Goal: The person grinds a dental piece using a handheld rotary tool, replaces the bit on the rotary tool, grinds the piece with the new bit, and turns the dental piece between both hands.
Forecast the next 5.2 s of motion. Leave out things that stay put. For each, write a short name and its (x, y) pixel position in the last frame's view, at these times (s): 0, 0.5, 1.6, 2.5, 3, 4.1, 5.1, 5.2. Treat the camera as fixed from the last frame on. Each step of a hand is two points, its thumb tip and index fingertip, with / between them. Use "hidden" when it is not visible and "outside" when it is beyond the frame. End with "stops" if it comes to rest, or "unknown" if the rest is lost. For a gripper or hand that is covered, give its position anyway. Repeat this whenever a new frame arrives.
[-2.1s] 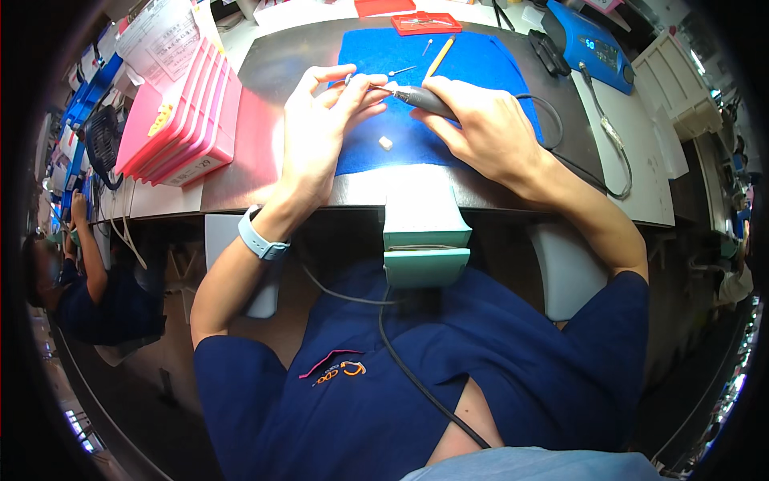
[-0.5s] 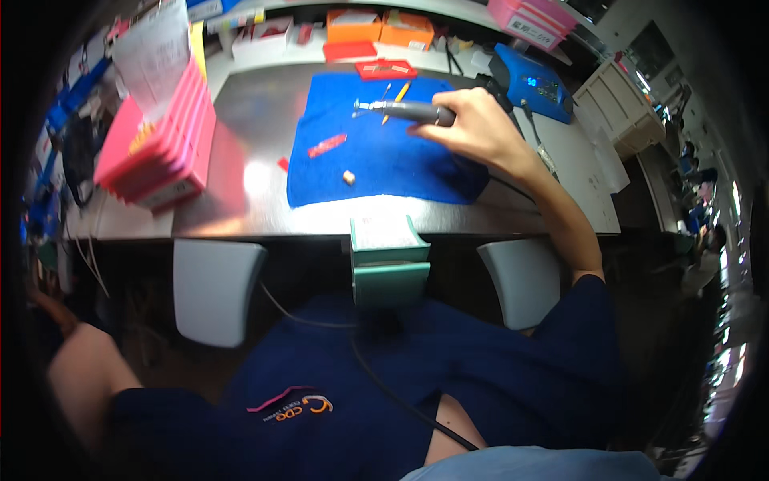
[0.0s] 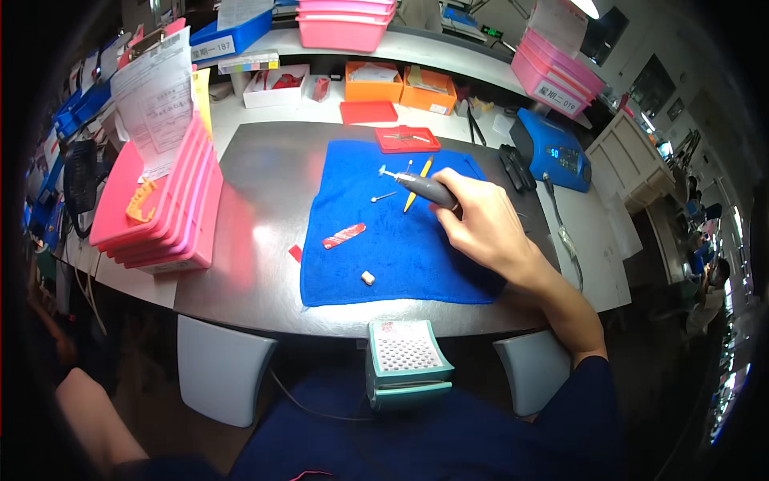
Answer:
gray rotary handpiece with blue wheel: (429, 190) (456, 152) (432, 246) (442, 258) (426, 238) stops
small white dental crown: hidden hidden (390, 234) (392, 245) (374, 227) (389, 247) stops
right hand: (443, 202)/(440, 184) (446, 156)/(447, 142) (409, 250)/(407, 227) (405, 255)/(410, 232) (406, 246)/(404, 220) (406, 251)/(428, 239) stops

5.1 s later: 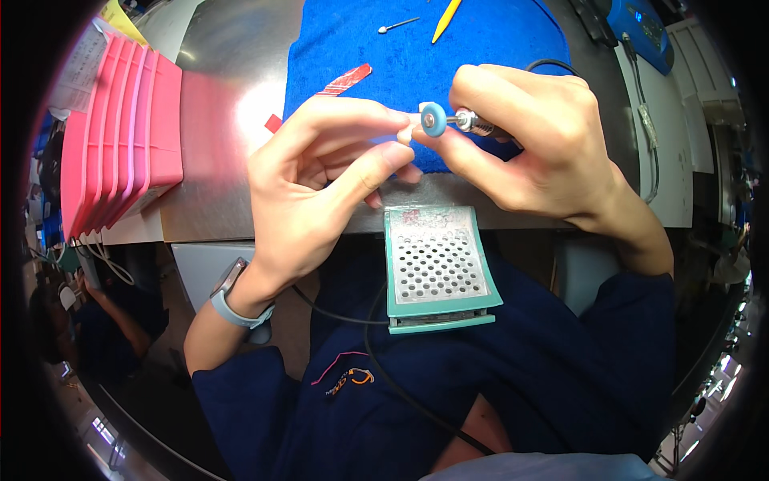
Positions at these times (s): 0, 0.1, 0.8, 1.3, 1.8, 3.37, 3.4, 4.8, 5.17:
gray rotary handpiece with blue wheel: (472, 121) (470, 123) (463, 129) (462, 131) (464, 141) (465, 158) (466, 154) (465, 147) (467, 143)
small white dental crown: (405, 133) (405, 132) (405, 138) (406, 139) (409, 142) (415, 152) (414, 151) stops
left hand: (394, 155)/(392, 119) (392, 152)/(390, 116) (386, 155)/(381, 140) (386, 152)/(383, 140) (389, 153)/(386, 141) (388, 158)/(386, 148) stops
right hand: (445, 132)/(474, 118) (443, 134)/(471, 116) (445, 141)/(469, 111) (451, 141)/(473, 124) (455, 142)/(469, 126) (455, 154)/(474, 132) (454, 157)/(473, 135) (456, 148)/(479, 132) (459, 147)/(479, 128)

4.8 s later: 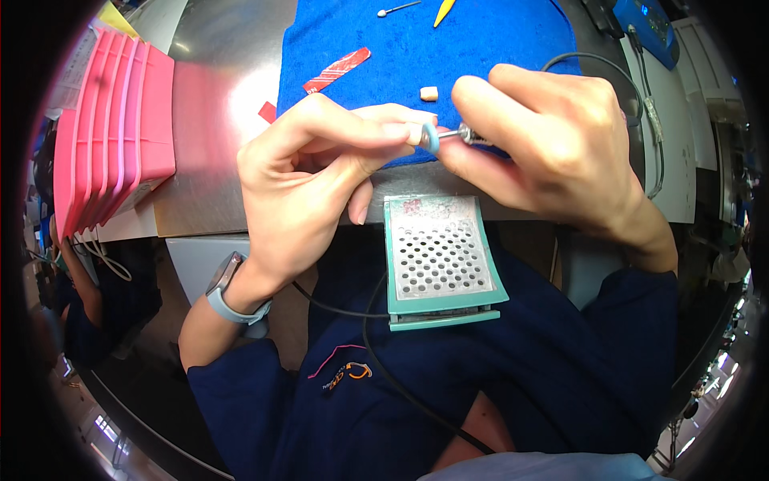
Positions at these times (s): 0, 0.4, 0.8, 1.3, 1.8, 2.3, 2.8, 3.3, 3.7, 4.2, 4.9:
gray rotary handpiece with blue wheel: (470, 135) (472, 130) (472, 130) (475, 123) (470, 142) (470, 143) (476, 118) (470, 140) (472, 129) stops
right hand: (461, 136)/(485, 118) (464, 135)/(485, 115) (463, 138)/(482, 116) (452, 133)/(479, 101) (459, 137)/(479, 113) (465, 141)/(477, 118) (453, 127)/(469, 92) (460, 140)/(477, 114) (465, 141)/(475, 115) (465, 141)/(480, 117) (456, 136)/(475, 104)

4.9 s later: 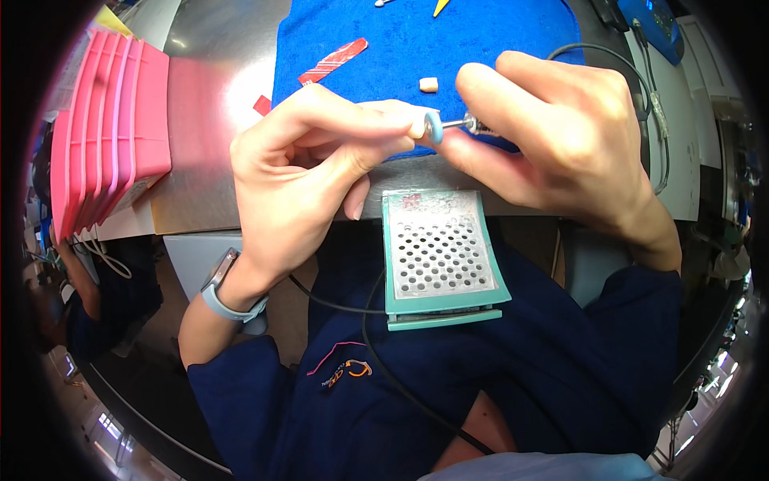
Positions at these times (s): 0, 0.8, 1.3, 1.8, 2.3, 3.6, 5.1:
gray rotary handpiece with blue wheel: (475, 124) (470, 140) (482, 118) (481, 120) (481, 126) (475, 121) (481, 114)
left hand: (382, 137)/(379, 132) (378, 137)/(376, 127) (382, 137)/(381, 126) (386, 140)/(381, 132) (385, 136)/(381, 127) (392, 149)/(389, 121) (380, 142)/(383, 124)
right hand: (458, 128)/(477, 94) (467, 136)/(481, 113) (455, 131)/(474, 89) (465, 134)/(479, 100) (472, 136)/(489, 111) (455, 134)/(468, 94) (453, 135)/(472, 91)

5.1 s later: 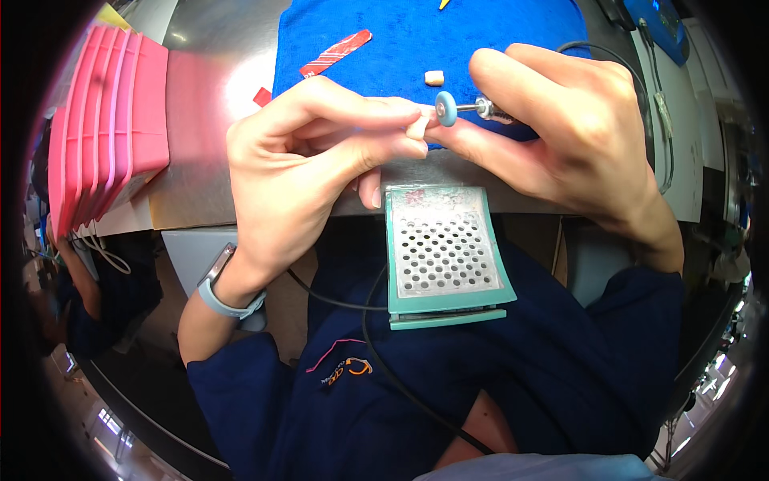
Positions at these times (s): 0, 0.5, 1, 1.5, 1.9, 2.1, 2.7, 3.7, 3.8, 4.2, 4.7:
gray rotary handpiece with blue wheel: (490, 109) (486, 129) (488, 134) (488, 139) (493, 129) (489, 135) (492, 128) (511, 32) (501, 37) (517, 20) (517, 20)
small white dental crown: (417, 126) (422, 132) (424, 136) (425, 138) (427, 135) (423, 136) (426, 136) (348, 59) (346, 67) (374, 94) (407, 129)
small beige tooth die: (434, 77) (434, 77) (434, 77) (434, 77) (434, 77) (434, 77) (434, 77) (434, 77) (434, 77) (424, 87) (418, 122)
left hand: (386, 136)/(389, 117) (392, 139)/(396, 121) (388, 143)/(397, 126) (387, 146)/(397, 129) (390, 142)/(399, 125) (392, 143)/(400, 123) (400, 144)/(409, 120) (343, 82)/(340, 42) (328, 76)/(331, 45) (374, 127)/(375, 95) (374, 146)/(380, 116)
right hand: (461, 130)/(482, 86) (474, 133)/(482, 103) (475, 141)/(485, 108) (482, 142)/(495, 117) (477, 137)/(496, 112) (473, 141)/(486, 110) (483, 136)/(492, 103) (489, 53)/(501, 35) (477, 46)/(495, 26) (450, 89)/(433, 72) (444, 129)/(423, 92)

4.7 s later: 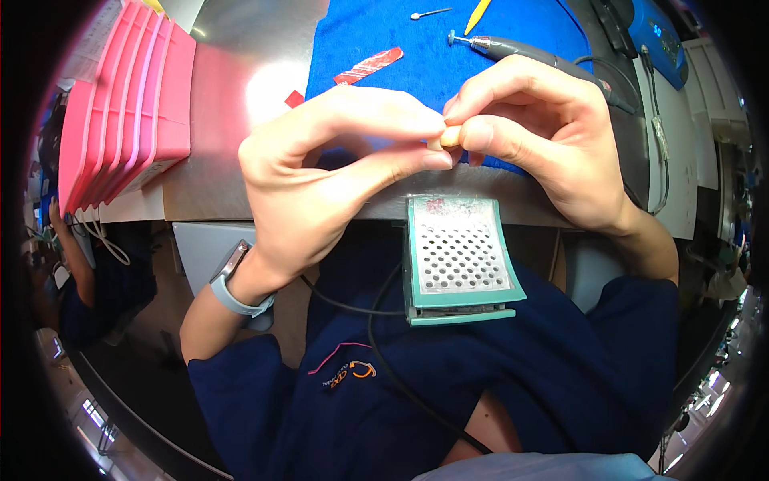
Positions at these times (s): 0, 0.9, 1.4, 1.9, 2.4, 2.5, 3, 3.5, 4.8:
gray rotary handpiece with blue wheel: (550, 60) (550, 60) (550, 60) (550, 60) (550, 60) (550, 60) (550, 60) (517, 35) (502, 143)
small white dental crown: (435, 142) (462, 149) (455, 152) (458, 153) (453, 148) (453, 148) (402, 92) (428, 120) (446, 144)
small beige tooth die: (452, 136) (468, 161) (464, 161) (466, 160) (464, 153) (464, 156) (453, 102) (446, 129) hidden
left hand: (402, 155)/(414, 128) (409, 168)/(425, 130) (406, 166)/(429, 135) (413, 170)/(434, 137) (425, 168)/(439, 122) (423, 168)/(438, 123) (390, 106)/(396, 76) (411, 125)/(417, 94) (427, 153)/(422, 135)
right hand: (471, 144)/(455, 110) (472, 194)/(445, 138) (467, 182)/(442, 139) (464, 186)/(452, 155) (470, 182)/(430, 141) (468, 180)/(429, 144) (465, 122)/(440, 98) (491, 59)/(499, 32) (487, 147)/(507, 130)

